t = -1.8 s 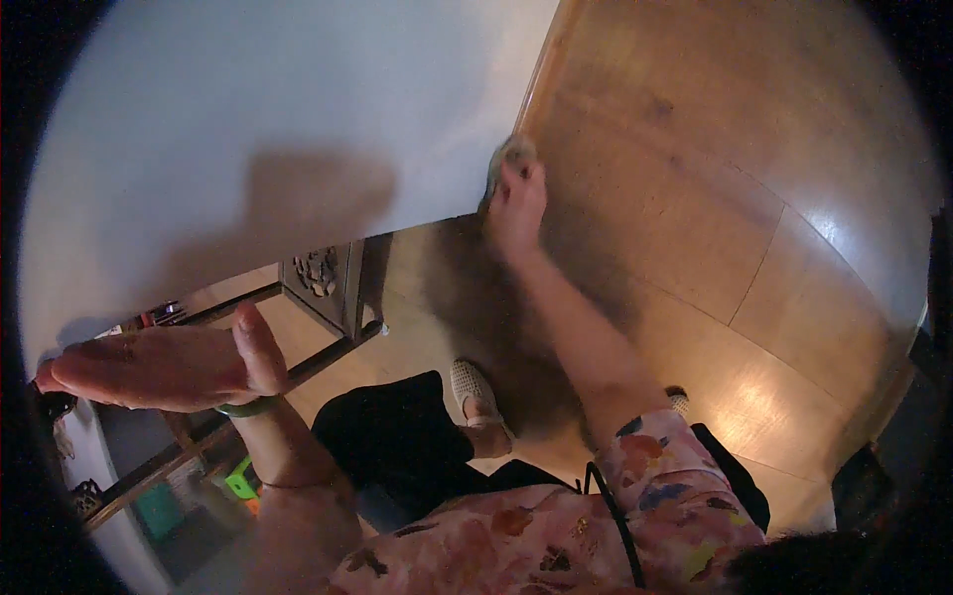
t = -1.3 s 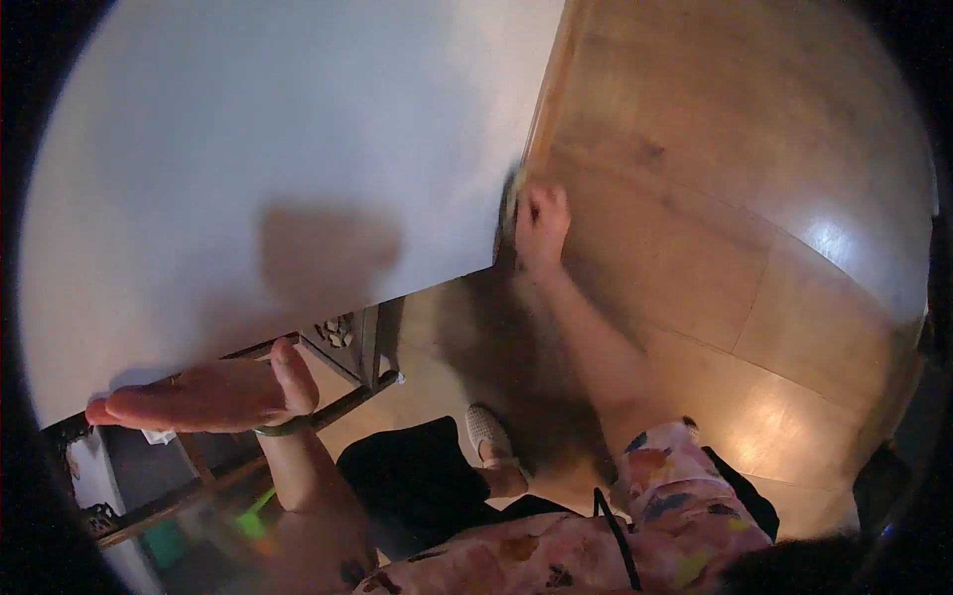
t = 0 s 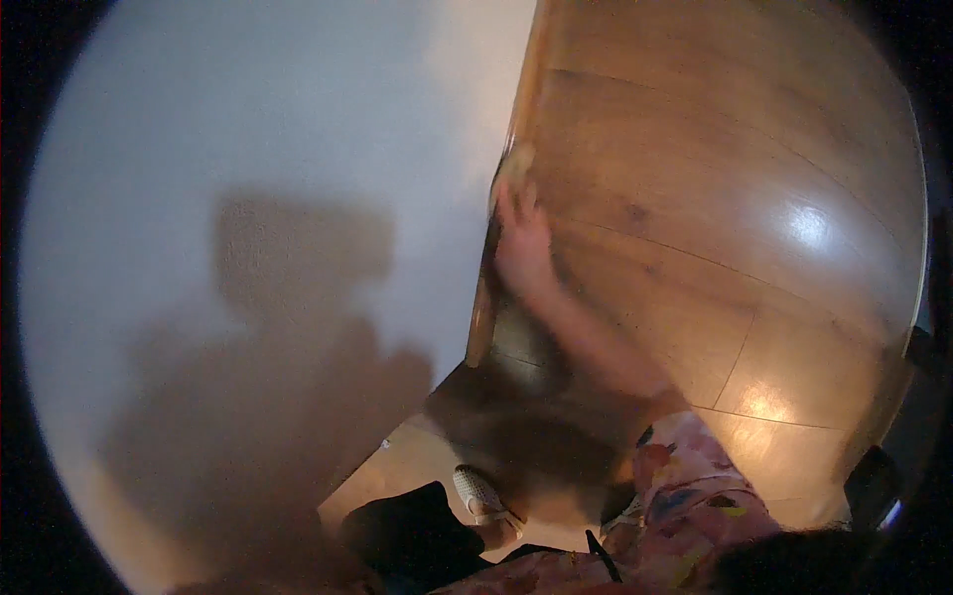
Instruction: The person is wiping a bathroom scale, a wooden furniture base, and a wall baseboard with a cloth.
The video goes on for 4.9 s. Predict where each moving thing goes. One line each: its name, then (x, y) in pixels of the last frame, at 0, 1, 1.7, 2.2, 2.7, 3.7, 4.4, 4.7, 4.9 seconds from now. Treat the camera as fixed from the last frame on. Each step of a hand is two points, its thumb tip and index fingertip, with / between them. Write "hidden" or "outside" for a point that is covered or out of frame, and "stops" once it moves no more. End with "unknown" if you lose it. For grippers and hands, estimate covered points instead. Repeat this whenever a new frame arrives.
crumpled gray-green cloth: (515, 164) (745, 229) outside hidden hidden hidden hidden hidden hidden
left hand: (262, 495)/(236, 490) (246, 454)/(178, 501) (319, 537)/(291, 498) (335, 442)/(312, 374) unknown
right hand: (501, 233)/(496, 184) (773, 243)/(735, 206) outside unknown

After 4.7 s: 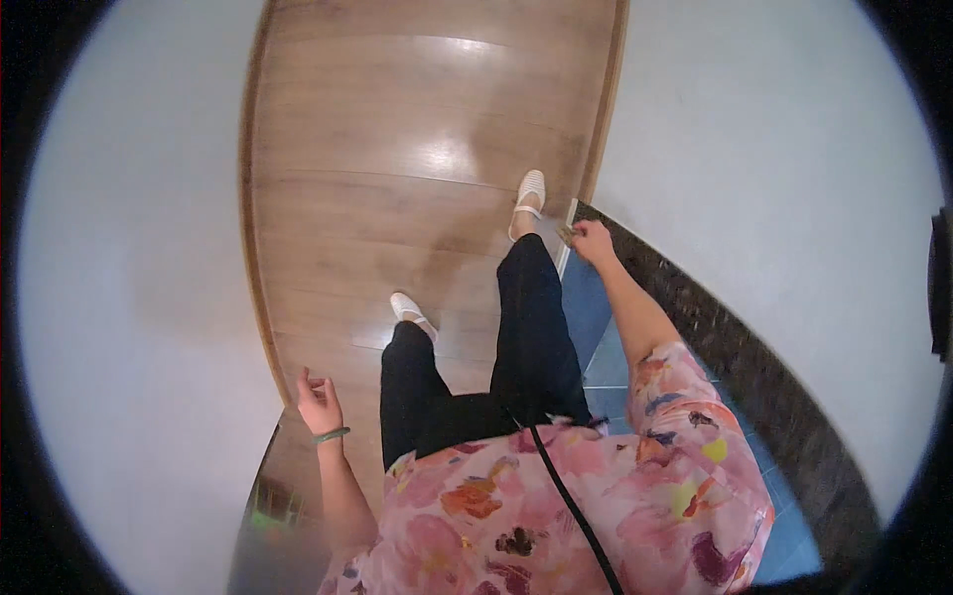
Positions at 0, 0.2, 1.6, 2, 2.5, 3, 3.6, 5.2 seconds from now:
crumpled gray-green cloth: (564, 234) (562, 194) (672, 112) (665, 98) (668, 131) (658, 94) (607, 184) (588, 153)
left hand: (328, 382)/(307, 368) (404, 310)/(385, 287) (509, 164)/(505, 153) (502, 156)/(497, 145) (489, 157)/(483, 144) (494, 155)/(488, 142) (502, 158)/(494, 146) (434, 152)/(430, 143)
right hand: (572, 239)/(573, 229) (570, 205)/(566, 198) (684, 119)/(683, 115) (675, 119)/(675, 114) (676, 137)/(675, 135) (672, 112)/(671, 111) (624, 185)/(622, 183) (584, 161)/(587, 157)

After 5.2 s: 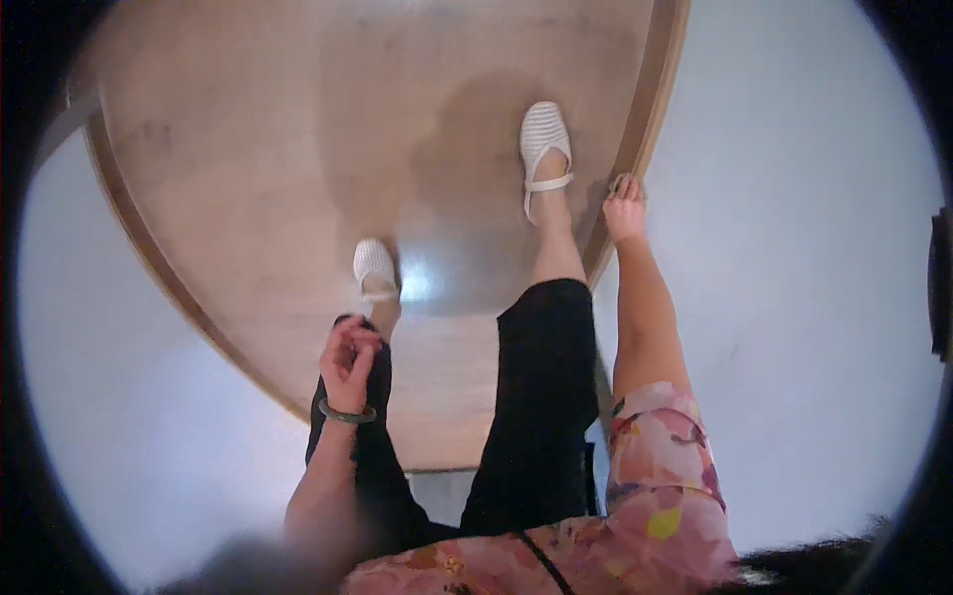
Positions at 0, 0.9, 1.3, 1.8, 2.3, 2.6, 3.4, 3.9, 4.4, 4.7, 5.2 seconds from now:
crumpled gray-green cloth: (624, 184) (566, 269) (497, 328) (545, 254) (722, 77) (774, 184) (453, 317) (393, 243) (461, 63) (298, 55) (300, 276)
left hand: (380, 353)/(370, 324) (462, 418)/(455, 400) (492, 430)/(482, 418) (515, 418)/(503, 407) (571, 415)/(558, 414) (596, 468)/(584, 468) (571, 572)/(548, 568) (637, 580)/(607, 583) (831, 499)/(797, 521) unknown
right hand: (618, 199)/(622, 190) (573, 283)/(566, 255) (523, 341)/(497, 306) (551, 255)/(531, 239) (743, 84)/(740, 60) (758, 194)/(764, 181) (466, 327)/(454, 306) (415, 264)/(414, 236) (466, 140)/(442, 122) (332, 50)/(306, 40) (295, 230)/(306, 284)

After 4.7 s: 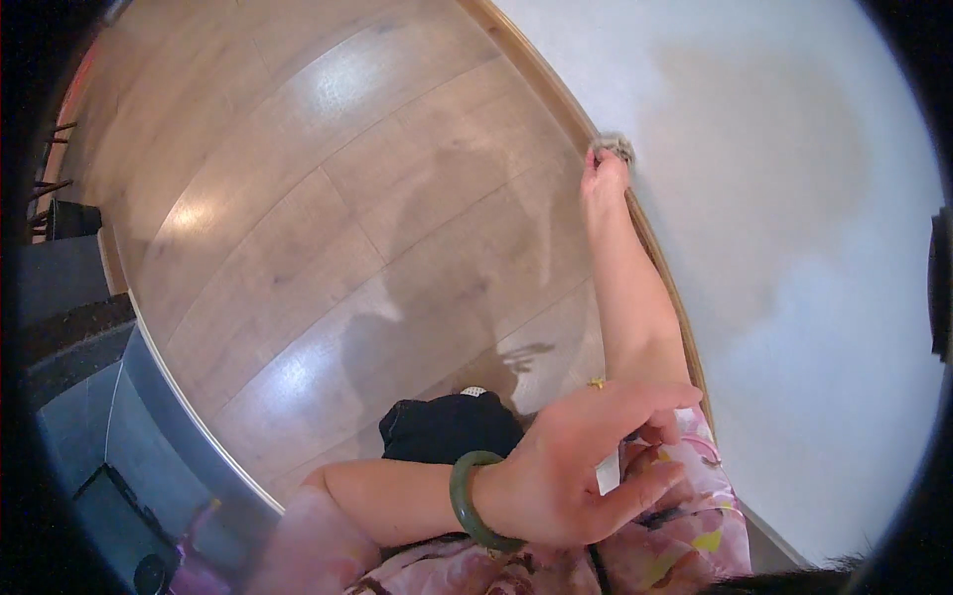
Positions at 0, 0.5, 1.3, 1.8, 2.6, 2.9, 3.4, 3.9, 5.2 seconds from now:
crumpled gray-green cloth: (612, 147) (603, 99) (458, 21) (459, 38) (429, 51) (431, 49) (414, 44) outside (589, 119)
left hand: (656, 475)/(684, 404) (557, 161)/(531, 128) (461, 36)/(445, 6) (437, 45)/(434, 39) (415, 33)/(425, 32) (414, 34)/(424, 31) (409, 38)/(415, 30) outside (607, 142)/(591, 116)
right hand: (604, 157)/(612, 153) (619, 119)/(595, 94) (481, 17)/(474, 16) (500, 23)/(497, 25) (447, 39)/(456, 37) (453, 38)/(456, 34) (440, 68)/(424, 51) (683, 345)/(686, 322) (716, 388)/(732, 353)

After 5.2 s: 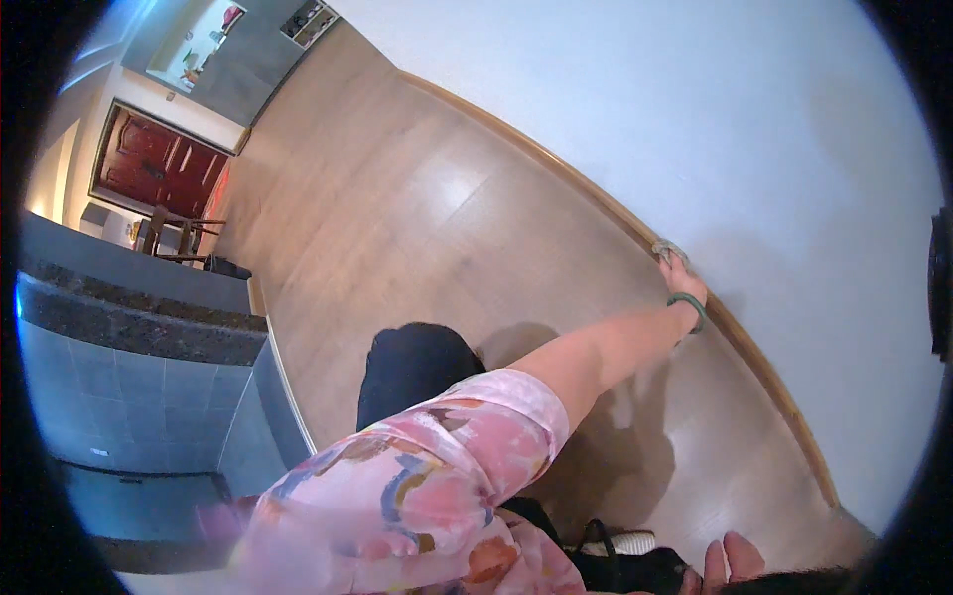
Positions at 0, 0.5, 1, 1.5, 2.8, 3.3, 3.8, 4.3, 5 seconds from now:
crumpled gray-green cloth: (667, 251) (737, 359) (778, 423) (808, 497) hidden hidden hidden hidden outside
left hand: (687, 274)/(670, 246) (750, 354)/(753, 355) (768, 412)/(790, 415) (820, 481)/(820, 483) unknown
right hand: (698, 576)/(737, 539) outside/(709, 579) (640, 470)/(668, 452) (629, 507)/(637, 503) unknown

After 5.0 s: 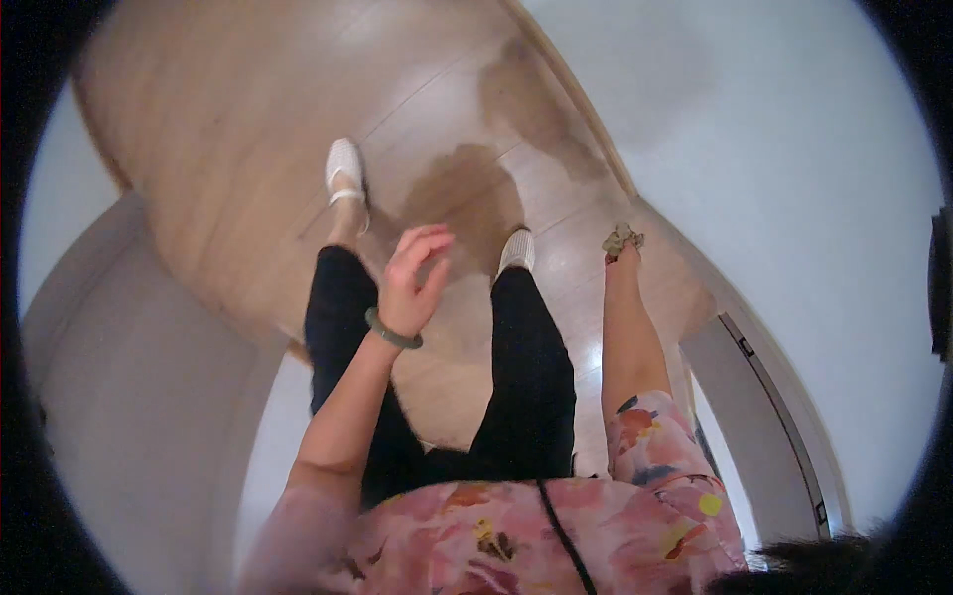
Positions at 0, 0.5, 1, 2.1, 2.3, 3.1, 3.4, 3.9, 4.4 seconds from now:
crumpled gray-green cloth: (621, 241) (672, 229) (642, 174) (581, 130) (552, 121) (489, 13) (482, 13) (497, 17) (506, 3)
left hand: (444, 269)/(449, 244) (459, 283)/(470, 258) (462, 233)/(469, 206) (314, 61)/(316, 37) (286, 54)/(294, 27) (251, 3)/outside (276, 34)/(279, 16) (276, 27)/(271, 17) outside
right hand: (628, 240)/(627, 239) (648, 228)/(652, 229) (637, 176)/(647, 175) (571, 141)/(583, 140) (544, 139)/(556, 135) (485, 13)/(497, 25) (470, 18)/(488, 24) (496, 24)/(508, 26) (503, 17)/(514, 20)

